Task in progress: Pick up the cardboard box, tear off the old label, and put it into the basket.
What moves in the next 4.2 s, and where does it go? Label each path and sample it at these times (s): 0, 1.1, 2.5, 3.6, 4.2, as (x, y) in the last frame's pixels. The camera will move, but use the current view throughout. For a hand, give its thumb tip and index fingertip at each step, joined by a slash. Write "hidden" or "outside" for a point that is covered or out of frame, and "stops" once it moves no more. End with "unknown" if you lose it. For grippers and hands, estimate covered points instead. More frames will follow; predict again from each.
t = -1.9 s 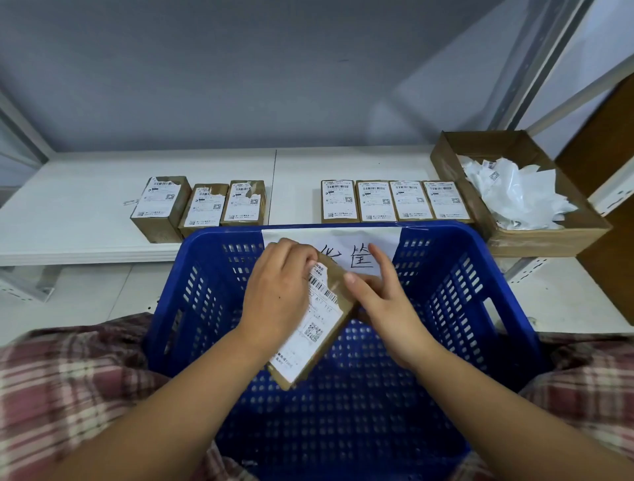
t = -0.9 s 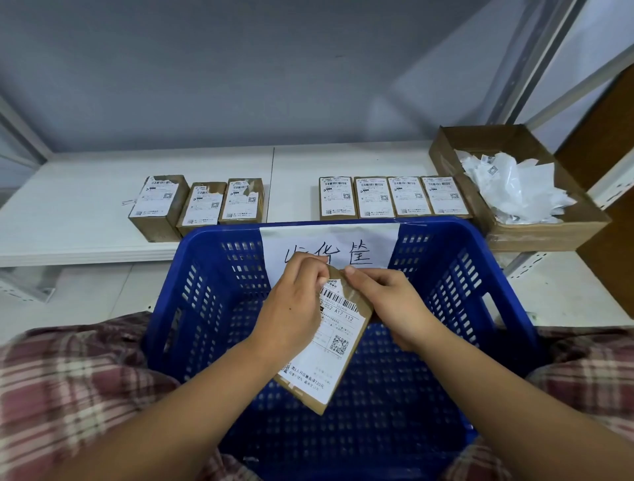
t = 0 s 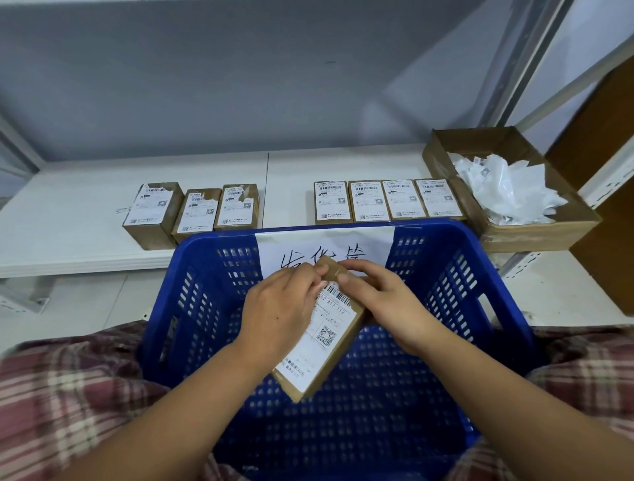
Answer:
small brown cardboard box: (319, 329) (325, 304) (331, 294) (327, 285) (311, 290)
old white shipping label: (317, 335) (319, 314) (329, 291) (308, 296) (298, 293)
left hand: (322, 276)/(314, 284) (306, 272)/(315, 258) (318, 284)/(327, 286) (292, 254)/(301, 273) (296, 264)/(299, 278)
right hand: (337, 275)/(331, 265) (348, 268)/(348, 247) (353, 259)/(351, 265) (319, 294)/(353, 267) (318, 293)/(330, 277)

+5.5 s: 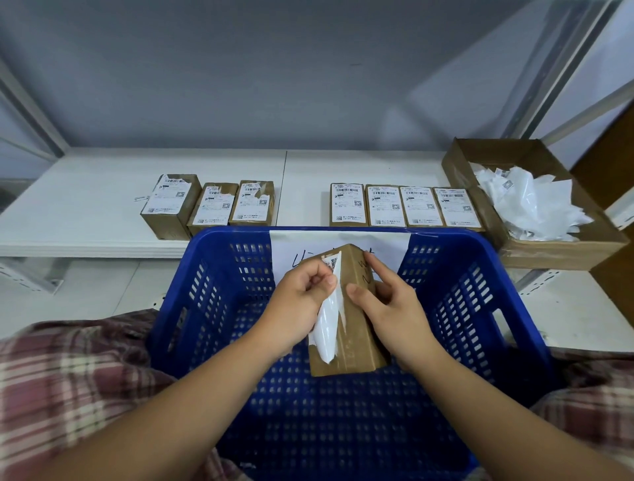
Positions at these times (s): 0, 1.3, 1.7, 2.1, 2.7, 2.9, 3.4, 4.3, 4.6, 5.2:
small brown cardboard box: (345, 311) (341, 318) (338, 318) (348, 306) (335, 288) (325, 294) (325, 295) (331, 286) (329, 290) (334, 288)
old white shipping label: (326, 311) (322, 319) (323, 316) (325, 313) (338, 271) (333, 276) (335, 279) (328, 271) (323, 273) (317, 267)
left hand: (334, 274)/(333, 290) (318, 266)/(323, 280) (316, 266)/(321, 277) (330, 256)/(331, 286) (338, 288)/(337, 294) (337, 283)/(336, 283) (330, 274)/(330, 280) (352, 284)/(339, 258) (330, 272)/(330, 282) (313, 251)/(308, 268)
right hand: (347, 284)/(363, 247) (342, 294)/(355, 261) (343, 293)/(358, 268) (331, 305)/(372, 247) (345, 286)/(363, 259) (342, 287)/(366, 260) (346, 294)/(360, 266) (329, 310)/(363, 267) (326, 313)/(359, 269) (338, 304)/(366, 266)

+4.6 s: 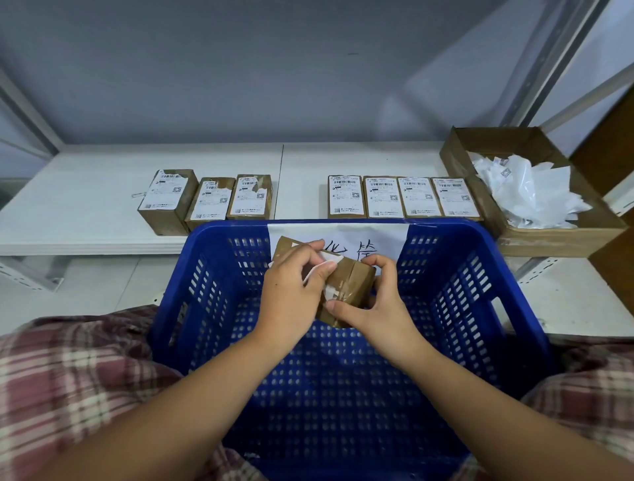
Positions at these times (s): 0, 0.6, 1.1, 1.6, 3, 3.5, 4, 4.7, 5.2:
small brown cardboard box: (327, 281) (332, 279) (327, 276) (341, 265) (332, 269) (328, 268) (333, 265) (337, 261) (337, 262)
old white shipping label: (321, 264) (315, 258) (296, 259) (316, 235) (299, 233) (291, 229) (281, 224) (261, 222) (239, 231)
left hand: (328, 263)/(328, 273) (311, 243)/(306, 260) (280, 232)/(289, 236) (341, 266)/(317, 234) (295, 234)/(286, 255) (284, 224)/(277, 252) (273, 220)/(273, 236) (253, 218)/(262, 215) (239, 228)/(241, 223)
right hand: (324, 304)/(357, 260) (337, 295)/(364, 257) (347, 289)/(363, 256) (355, 275)/(376, 253) (342, 287)/(357, 252) (353, 287)/(359, 250) (363, 287)/(364, 248) (374, 279)/(369, 244) (380, 273)/(362, 252)

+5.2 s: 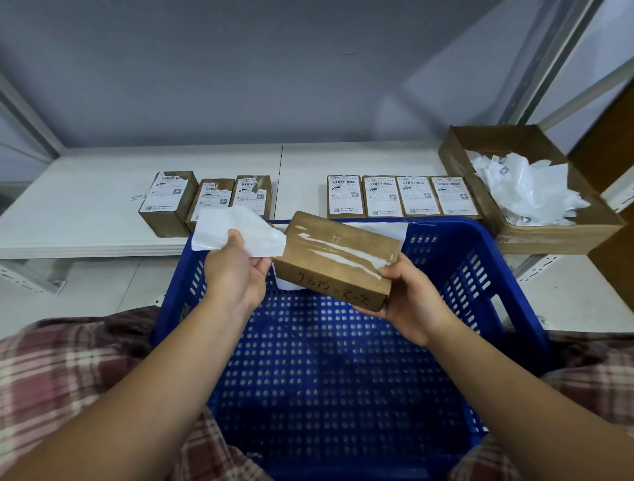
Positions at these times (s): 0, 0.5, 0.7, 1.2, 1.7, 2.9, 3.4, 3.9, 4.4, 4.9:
small brown cardboard box: (337, 261) (344, 259) (342, 259) (344, 265) (345, 265) (332, 254) (317, 256) (325, 256) (330, 218) (392, 219)
old white shipping label: (239, 231) (242, 211) (264, 214) (299, 228) (294, 253) (313, 276) (314, 271) (370, 266) (442, 215) (533, 192)
left hand: (239, 228)/(241, 223) (244, 207)/(254, 220) (273, 221)/(274, 220) (299, 247)/(299, 235) (294, 245)/(277, 211) (313, 263)/(325, 256) (311, 271)/(330, 267) (334, 253)/(349, 267) (334, 226)/(347, 206) (388, 225)/(347, 192)
right hand: (379, 271)/(361, 251) (367, 271)/(373, 249) (357, 277)/(367, 255) (360, 272)/(371, 256) (360, 273)/(370, 256) (348, 280)/(360, 262) (324, 299)/(349, 238) (370, 270)/(370, 261) (451, 217)/(446, 220) (521, 193)/(530, 188)

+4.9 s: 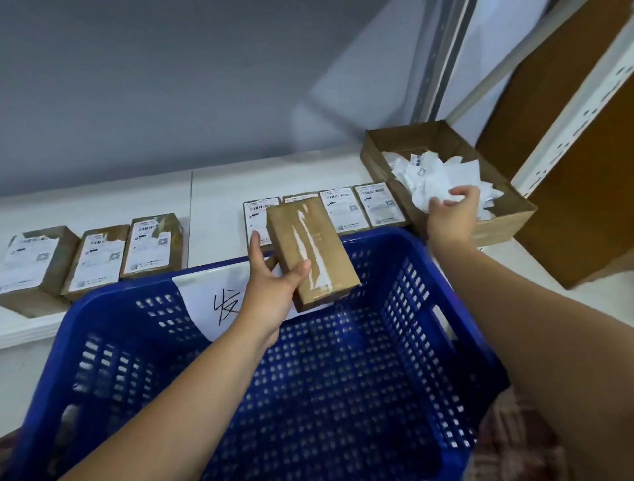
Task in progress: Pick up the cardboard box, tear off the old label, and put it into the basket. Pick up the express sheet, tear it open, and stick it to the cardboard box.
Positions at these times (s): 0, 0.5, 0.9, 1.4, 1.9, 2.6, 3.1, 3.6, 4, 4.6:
small brown cardboard box: (311, 252) (342, 253) (341, 257) (297, 241) (263, 218) (253, 221) stops
left hand: (307, 261)/(257, 228) (335, 256)/(315, 237) (333, 259)/(313, 241) (288, 246)/(275, 236) (246, 208)/(242, 215) (229, 202)/(226, 183) (102, 5)/outside outside outside outside
right hand: (440, 198)/(447, 191) (429, 210)/(432, 215) (415, 207)/(424, 214) (396, 206)/(392, 202) (284, 223)/(286, 228) (283, 194)/(285, 183) (206, 11)/outside outside outside outside

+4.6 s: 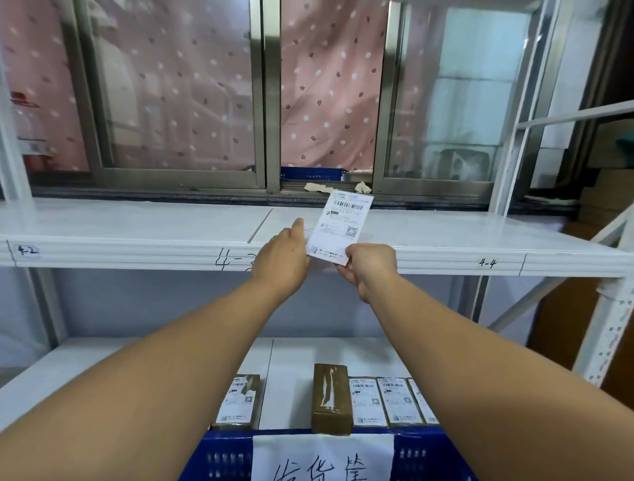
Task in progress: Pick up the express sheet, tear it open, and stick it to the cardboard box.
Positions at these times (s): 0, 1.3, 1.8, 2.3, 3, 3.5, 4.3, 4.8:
new express label sheet: (339, 227) (352, 467) outside outside outside outside outside outside
left hand: (304, 254)/(298, 221) (329, 454)/(333, 453) (309, 453)/(319, 458) (299, 456)/(314, 465) (301, 468)/(316, 472) outside outside outside
right hand: (346, 256)/(343, 249) (366, 467)/(356, 464) outside outside outside outside outside outside

